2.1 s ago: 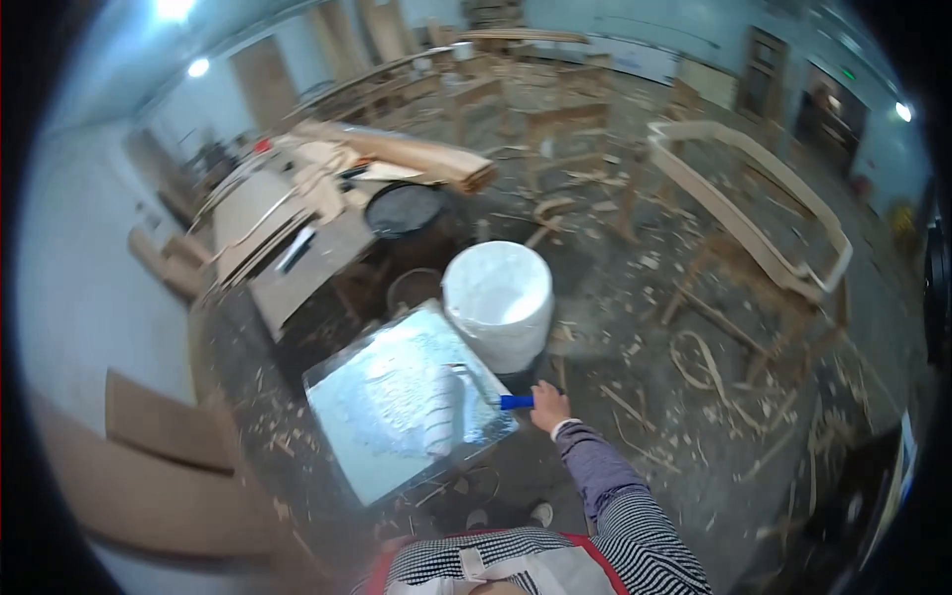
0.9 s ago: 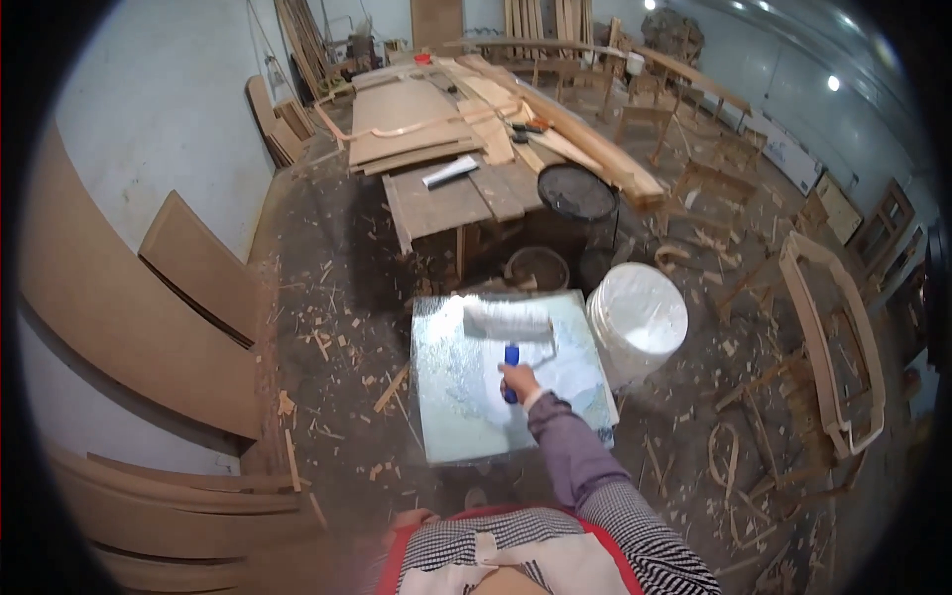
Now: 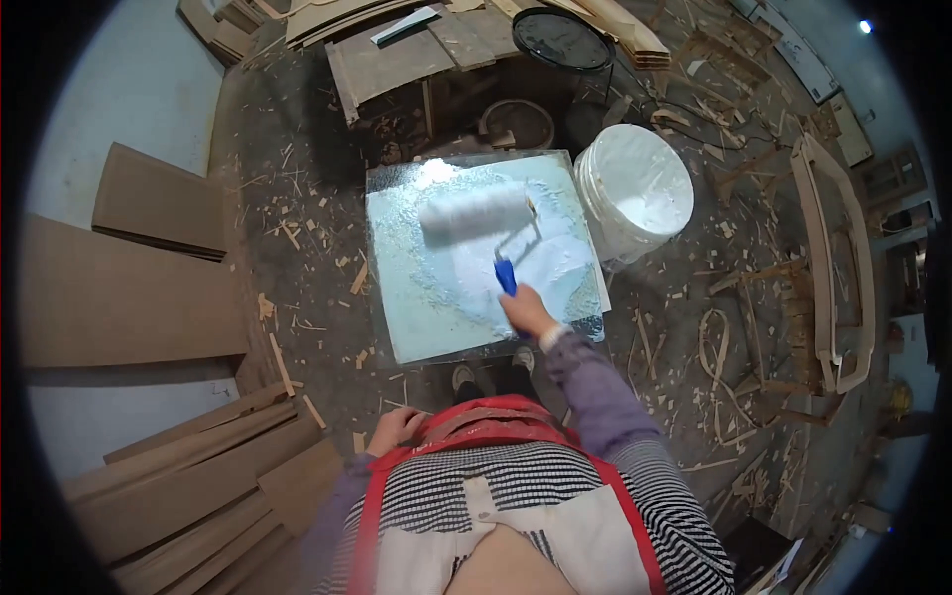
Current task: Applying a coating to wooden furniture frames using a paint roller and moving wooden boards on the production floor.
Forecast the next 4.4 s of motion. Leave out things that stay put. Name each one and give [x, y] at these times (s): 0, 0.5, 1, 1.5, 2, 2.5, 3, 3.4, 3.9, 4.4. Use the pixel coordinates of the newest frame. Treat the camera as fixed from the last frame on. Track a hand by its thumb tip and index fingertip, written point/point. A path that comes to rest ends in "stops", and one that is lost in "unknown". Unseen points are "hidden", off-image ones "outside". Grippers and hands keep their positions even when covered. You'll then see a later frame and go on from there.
paint roller with blue handle: [476, 213] [535, 285] [532, 290] [526, 209] [651, 377] [824, 449] [807, 368] [809, 341] [826, 279] [818, 189]
left hand: [421, 421]/[418, 419] [420, 423]/[417, 425] [428, 414]/[424, 414] [448, 429]/[440, 431] [578, 376]/[573, 374] [644, 363]/[640, 360] [715, 299]/[702, 298] [747, 275]/[736, 276] [766, 253]/[755, 253] [745, 204]/[735, 206]
right hand: [499, 302]/[507, 314] [559, 375]/[568, 387] [558, 380]/[562, 382] [522, 285]/[521, 288] [650, 443]/[647, 446] [766, 470]/[764, 473] [777, 403]/[777, 409] [793, 374]/[792, 382] [824, 318]/[825, 321] [824, 225]/[824, 229]

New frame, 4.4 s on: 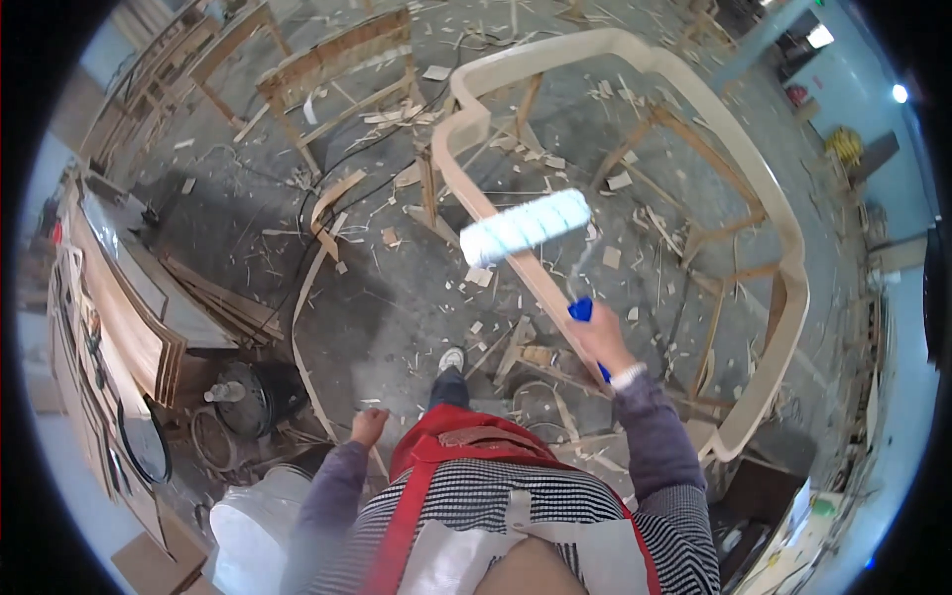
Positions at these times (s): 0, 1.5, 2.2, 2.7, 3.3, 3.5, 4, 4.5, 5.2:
paint roller with blue handle: [525, 228] [606, 333] [519, 231] [653, 418] [465, 144] [460, 143] [482, 115] [468, 101] [475, 161]
left hand: [390, 412]/[385, 417] [426, 425]/[418, 430] [363, 394]/[357, 402] [434, 406]/[423, 411] [323, 360]/[320, 370] [292, 320]/[289, 331] [314, 208]/[310, 218] [320, 182]/[312, 194] [331, 113]/[326, 118]
right hand: [572, 321]/[581, 316] [655, 406]/[661, 399] [595, 305]/[599, 300] [696, 476]/[701, 467] [494, 221]/[510, 222] [466, 217]/[487, 222] [483, 175]/[497, 183] [469, 140]/[486, 146] [452, 189]/[474, 196]

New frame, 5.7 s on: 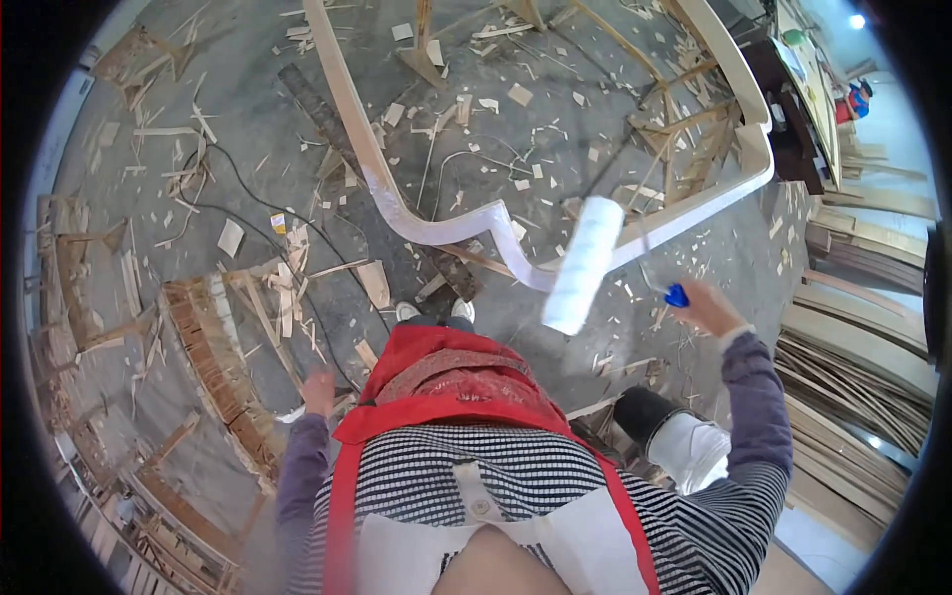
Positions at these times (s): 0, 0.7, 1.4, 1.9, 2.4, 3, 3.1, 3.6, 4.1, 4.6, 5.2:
paint roller with blue handle: [583, 265] [362, 94] [363, 56] outside [339, 5] [349, 67] [397, 127] [436, 192] outside [348, 27] outside
left hand: [336, 371]/[330, 375] [263, 347]/[266, 355] [212, 255]/[215, 267] [197, 224]/[200, 239] [206, 125]/[203, 134] [213, 138]/[213, 135] [224, 139]/[220, 142] [224, 136]/[218, 144] [200, 96]/[196, 106] [206, 116]/[203, 121] [230, 22]/[226, 30]
right hand: [673, 310]/[680, 296] [414, 177]/[439, 173] [378, 123]/[398, 123] [342, 20]/[356, 20] [324, 35]/[343, 34] [387, 120]/[409, 112] [459, 192]/[478, 179] [514, 275]/[532, 258] [333, 22]/[348, 24] [319, 63]/[339, 60] outside

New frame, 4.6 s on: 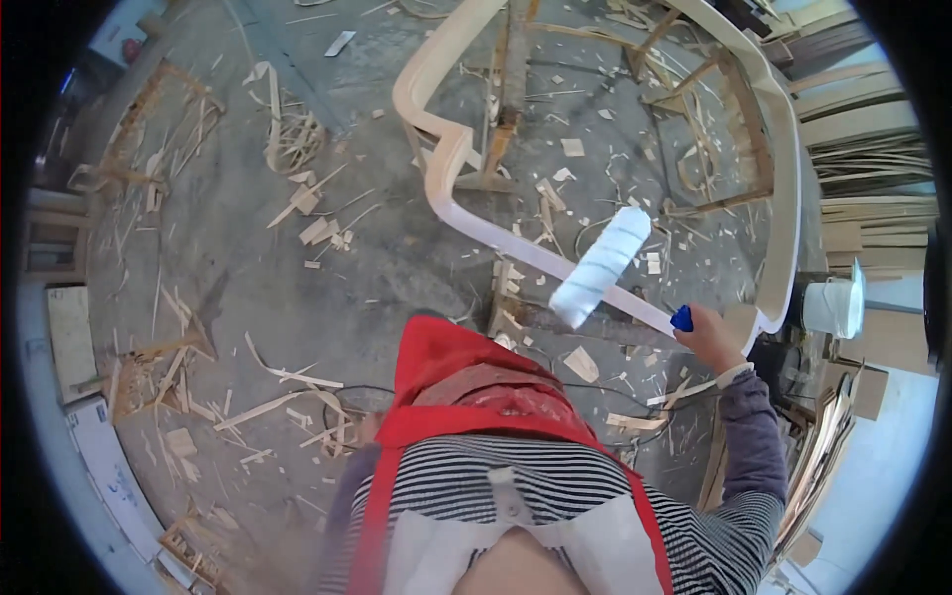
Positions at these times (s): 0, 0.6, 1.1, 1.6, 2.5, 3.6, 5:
paint roller with blue handle: [601, 266] [475, 141] [429, 46] outside outside [414, 59] [401, 46]
left hand: [384, 411]/[380, 415] [295, 312]/[293, 321] [251, 247]/[251, 259] [214, 23]/[206, 25] [188, 19]/[175, 22] outside [227, 56]/[219, 62]
right hand: [668, 333]/[678, 319] [527, 212]/[543, 211] [414, 123]/[430, 127] [482, 12]/[481, 22] outside/[490, 1] [374, 92]/[365, 105] [419, 93]/[424, 107]

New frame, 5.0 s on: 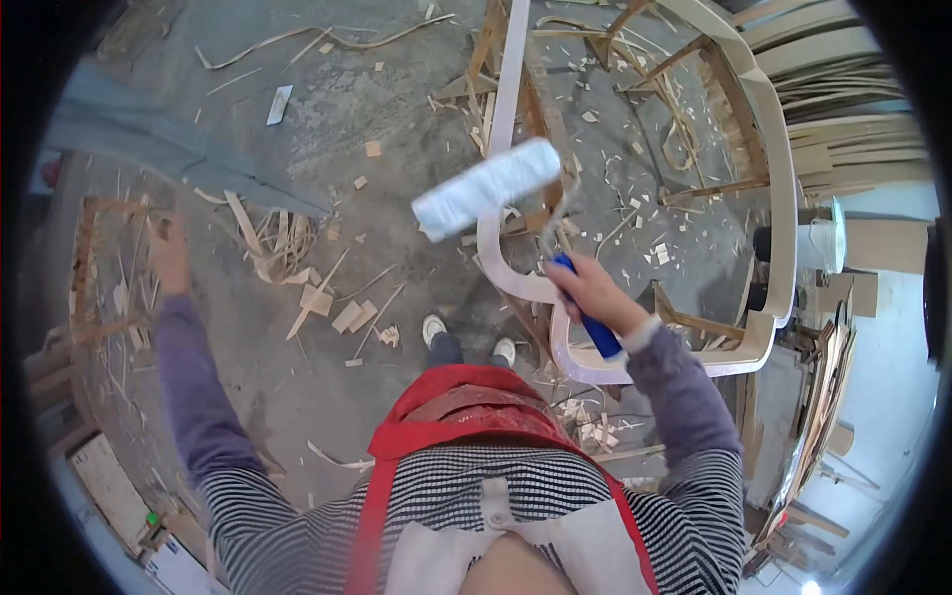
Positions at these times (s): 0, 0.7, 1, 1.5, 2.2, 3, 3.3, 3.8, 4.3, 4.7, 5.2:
paint roller with blue handle: [488, 189] [579, 296] [564, 303] [587, 360] [649, 374] [574, 369] [660, 371] [714, 374] [524, 256] [498, 180] outside
left hand: [183, 212]/[173, 217] [391, 460]/[386, 471] [394, 456]/[384, 464] [409, 437]/[392, 440] [430, 448]/[415, 450] [414, 433]/[398, 434] [408, 440]/[392, 441] [419, 452]/[404, 456] [375, 437]/[365, 440] [296, 360]/[290, 366] [298, 159]/[291, 155]
right hand: [554, 281]/[561, 294] [648, 346]/[651, 349] [623, 365]/[621, 365] [634, 421]/[633, 426] [719, 391]/[717, 373] [659, 401]/[663, 384] [726, 391]/[727, 374] [768, 394]/[769, 385] [598, 329]/[609, 318] [540, 294]/[547, 280] [520, 31]/[524, 43]

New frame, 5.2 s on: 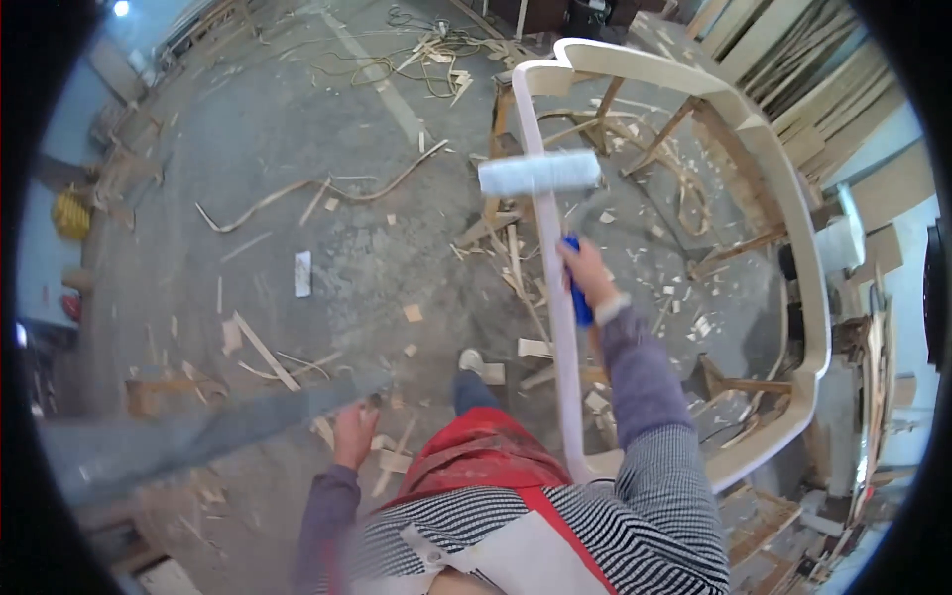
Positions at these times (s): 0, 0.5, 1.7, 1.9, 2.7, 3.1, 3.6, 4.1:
paint roller with blue handle: [538, 173] [518, 137] [540, 14] [550, 11] [637, 22] [719, 55] [611, 26] [723, 60]
left hand: [374, 416]/[362, 407] [333, 334]/[327, 346] [333, 105]/[323, 113] [353, 85]/[343, 91] [477, 13]/[470, 16] [472, 4]/[464, 5] [550, 16]/[542, 17] [562, 13]/[554, 14]
right hand: [556, 245]/[562, 256] [539, 195]/[543, 204] [526, 34]/[525, 40] [529, 30]/[528, 36] [612, 26]/[609, 31] [701, 57]/[697, 61] [583, 3]/[577, 5] [700, 56]/[695, 57]

